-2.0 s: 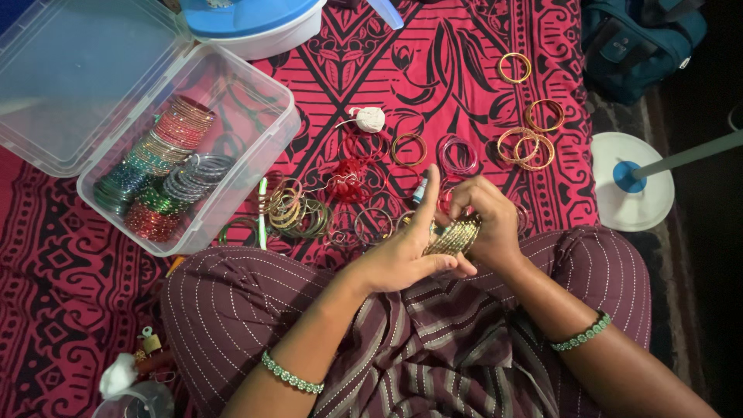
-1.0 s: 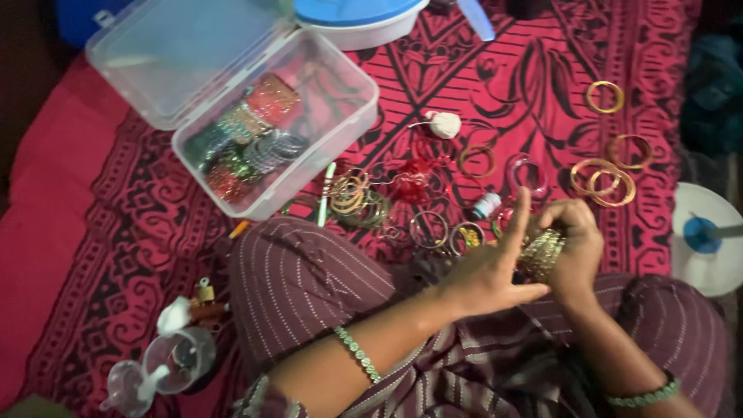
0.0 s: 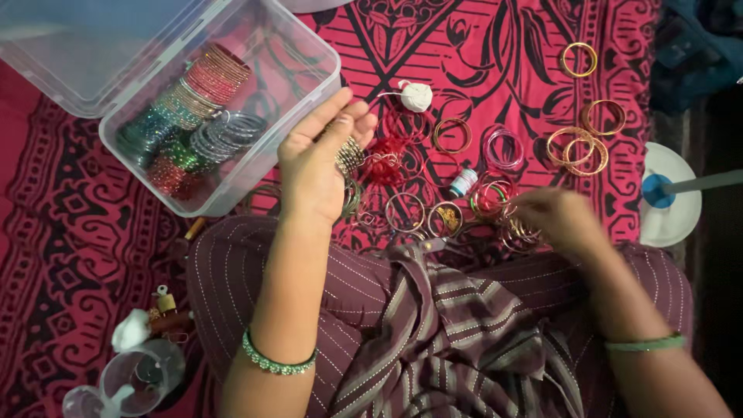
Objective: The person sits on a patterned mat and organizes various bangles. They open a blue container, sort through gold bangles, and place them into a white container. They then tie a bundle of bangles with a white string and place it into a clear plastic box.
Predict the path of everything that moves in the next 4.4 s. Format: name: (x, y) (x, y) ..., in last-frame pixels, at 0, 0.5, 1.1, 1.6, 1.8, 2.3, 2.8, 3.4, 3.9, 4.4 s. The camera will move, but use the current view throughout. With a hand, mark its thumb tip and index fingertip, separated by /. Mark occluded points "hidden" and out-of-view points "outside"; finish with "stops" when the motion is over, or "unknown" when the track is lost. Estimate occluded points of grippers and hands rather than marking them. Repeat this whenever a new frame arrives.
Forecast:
stack of thin gold bangles: (349, 154) (338, 154) (299, 18) (280, 11) (334, 35) hidden hidden hidden (499, 231) (371, 79)
small white container: hidden hidden outside outside outside (538, 250) (525, 263) (536, 268) (526, 261) (510, 68)
small blue lid: hidden hidden outside outside outside (577, 269) (622, 294) (578, 284) (555, 287) (527, 46)
left hand: (348, 116)/(349, 91) (322, 103)/(327, 107) outside outside outside (533, 269)/(550, 203) (493, 280)/(529, 216) (518, 297)/(542, 220) (521, 273)/(525, 222) (352, 42)/(380, 24)
right hand: (516, 213)/(513, 201) (422, 227)/(422, 220) (446, 76)/(450, 67) outside (429, 28)/outside (562, 259)/(575, 218) (636, 267)/(646, 244) (620, 227)/(579, 184) (562, 277)/(580, 235) (566, 41)/(551, 55)

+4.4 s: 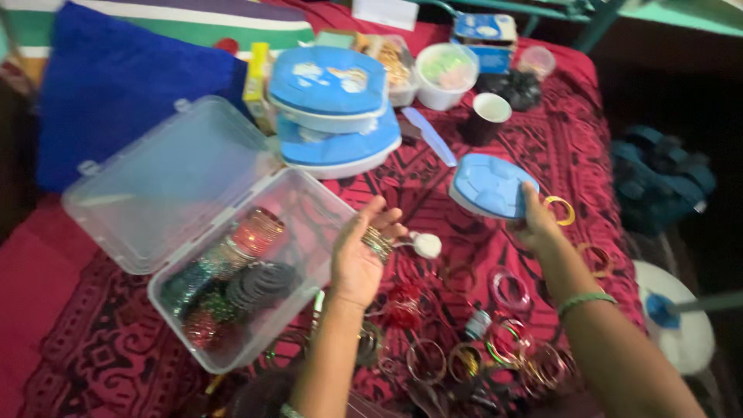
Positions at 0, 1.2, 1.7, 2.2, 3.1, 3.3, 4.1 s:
small white container: (485, 202) hidden (501, 219) stops
small blue lid: (495, 185) hidden (515, 214) stops
medium white container: hidden (464, 247) (498, 404) outside outside outside (513, 377)
medium blue lid: hidden (489, 230) outside outside outside outside outside
left hand: (359, 217)/(380, 200) (410, 200)/(430, 208) (518, 320)/(532, 329) (531, 320)/(529, 334) (575, 345)/(565, 352) (536, 338)/(547, 334) (504, 294)/(512, 307)
right hand: (526, 182)/(516, 191) (553, 305)/(528, 254) outside (532, 361)/(546, 355) (672, 398)/(661, 405) outside outside

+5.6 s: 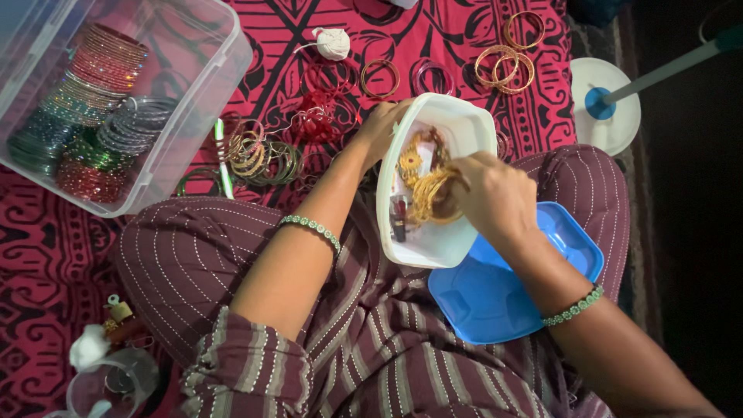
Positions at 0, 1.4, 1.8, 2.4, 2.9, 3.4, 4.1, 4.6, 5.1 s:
medium white container: (437, 181) (422, 197) (419, 199) (420, 200) (421, 201) (426, 201) (426, 204) (432, 207) (433, 212)
bunch of thick gold bangles: (437, 194) (500, 164) (487, 168) (461, 179) (453, 184) (436, 191) stops
left hand: (416, 130)/(423, 106) (411, 115)/(419, 137) (408, 116)/(410, 139) (410, 117)/(415, 139) (412, 118)/(415, 143) (417, 119)/(418, 143) (420, 122)/(417, 148) (434, 124)/(432, 148) (434, 127)/(433, 152)
right hand: (454, 180)/(452, 167) (486, 138)/(482, 135) (482, 139)/(475, 135) (461, 159)/(464, 143) (462, 169)/(463, 149) (462, 174)/(443, 161) (499, 159)/(502, 149) (494, 213)/(501, 201) (458, 190)/(461, 159)

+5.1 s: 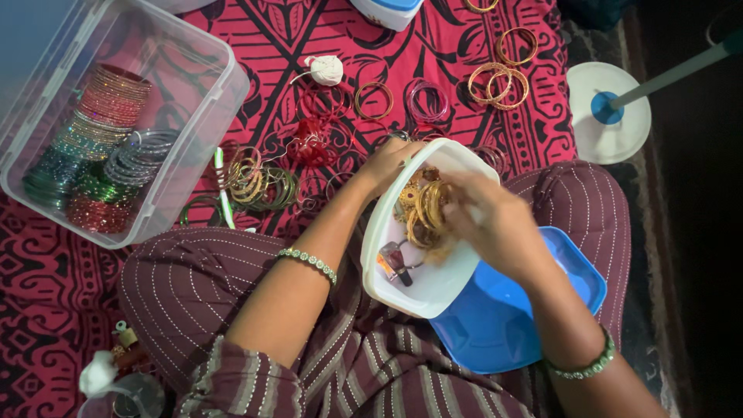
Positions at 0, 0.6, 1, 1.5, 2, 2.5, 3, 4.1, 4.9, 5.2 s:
stack of thin gold bangles: hidden hidden hidden hidden hidden (385, 178) (375, 188) (309, 94) (224, 15) (213, 21)
medium white container: (428, 228) (434, 231) (437, 241) (438, 238) (441, 234) (421, 229) (444, 213) (421, 52) outside outside
medium blue lid: (514, 302) (514, 302) (514, 302) (514, 302) (540, 297) (528, 249) (455, 272) (468, 73) outside outside
bunch of thick gold bangles: (428, 214) (415, 246) (417, 258) (416, 269) (422, 257) (417, 252) hidden hidden hidden hidden
left hand: (425, 143)/(425, 168) (429, 156)/(435, 168) (440, 179)/(444, 171) (440, 175)/(442, 168) (446, 150)/(435, 168) (422, 129)/(420, 180) (427, 162)/(432, 185) (306, 14)/(349, 65) (264, 18)/outside (247, 1)/outside
right hand: (446, 211)/(448, 180) (416, 267)/(411, 258) (439, 216)/(444, 191) (446, 266)/(434, 244) (603, 262)/(613, 236) (551, 298)/(551, 298) (460, 327)/(482, 265) (497, 89)/(446, 89) outside outside

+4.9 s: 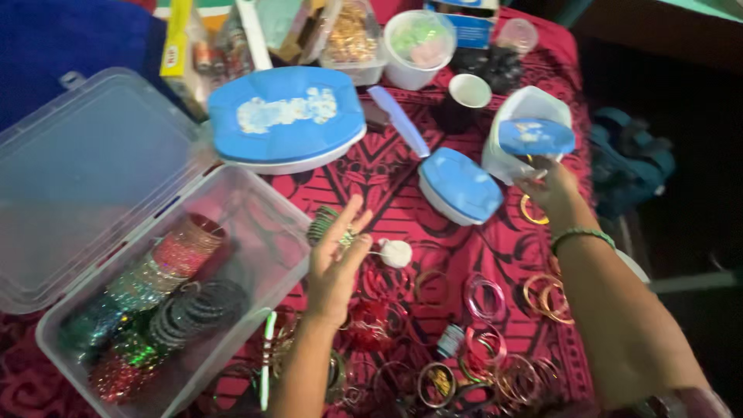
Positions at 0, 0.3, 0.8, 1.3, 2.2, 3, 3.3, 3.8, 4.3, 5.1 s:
stack of thin gold bangles: (329, 229) (318, 232) (313, 246) (348, 260) (402, 280) (388, 276) (382, 268) (370, 255) (368, 256) (368, 268)
medium white container: (526, 134) (534, 115) stops
large white container: (293, 153) (293, 153) (306, 153) (393, 248) (388, 238) (401, 205) (405, 196) (403, 192) (396, 193) (387, 196)
large blue lid: (287, 114) (287, 114) (292, 108) (405, 210) (405, 202) (479, 152) stops
left hand: (367, 239)/(355, 201) (356, 226)/(340, 196) (354, 235)/(353, 207) (398, 263)/(400, 257) (452, 270)/(447, 268) (429, 270)/(423, 268) (424, 272)/(420, 262) (393, 235)/(382, 224) (387, 245)/(381, 236) (387, 253)/(378, 239)
right hand: (539, 155)/(534, 149) (537, 144)/(555, 126) (372, 108)/(376, 118) (466, 253)/(458, 259) (446, 267)/(431, 226) (542, 166)/(554, 137) (533, 200)/(543, 181) (450, 235)/(434, 233) (444, 243)/(447, 216) (442, 246)/(449, 211)

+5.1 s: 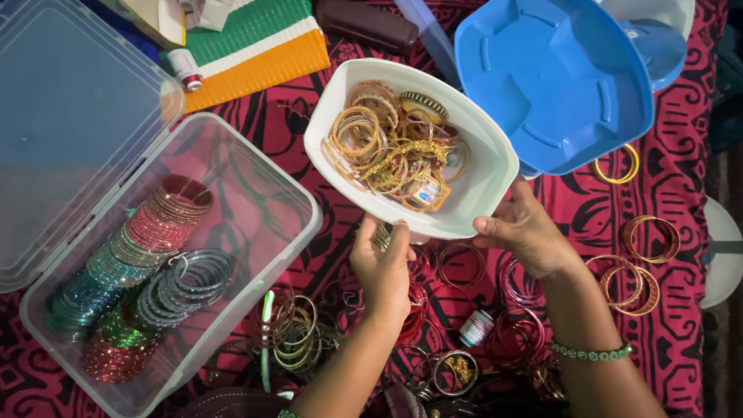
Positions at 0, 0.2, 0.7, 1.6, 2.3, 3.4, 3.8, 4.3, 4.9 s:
right hand: (476, 219)/(494, 167) (477, 218)/(493, 167) (475, 218)/(493, 166) (473, 219)/(489, 172) (438, 214)/(437, 173) (446, 235)/(430, 223) (434, 193)/(442, 158) (410, 227)/(413, 197) (452, 214)/(452, 205)

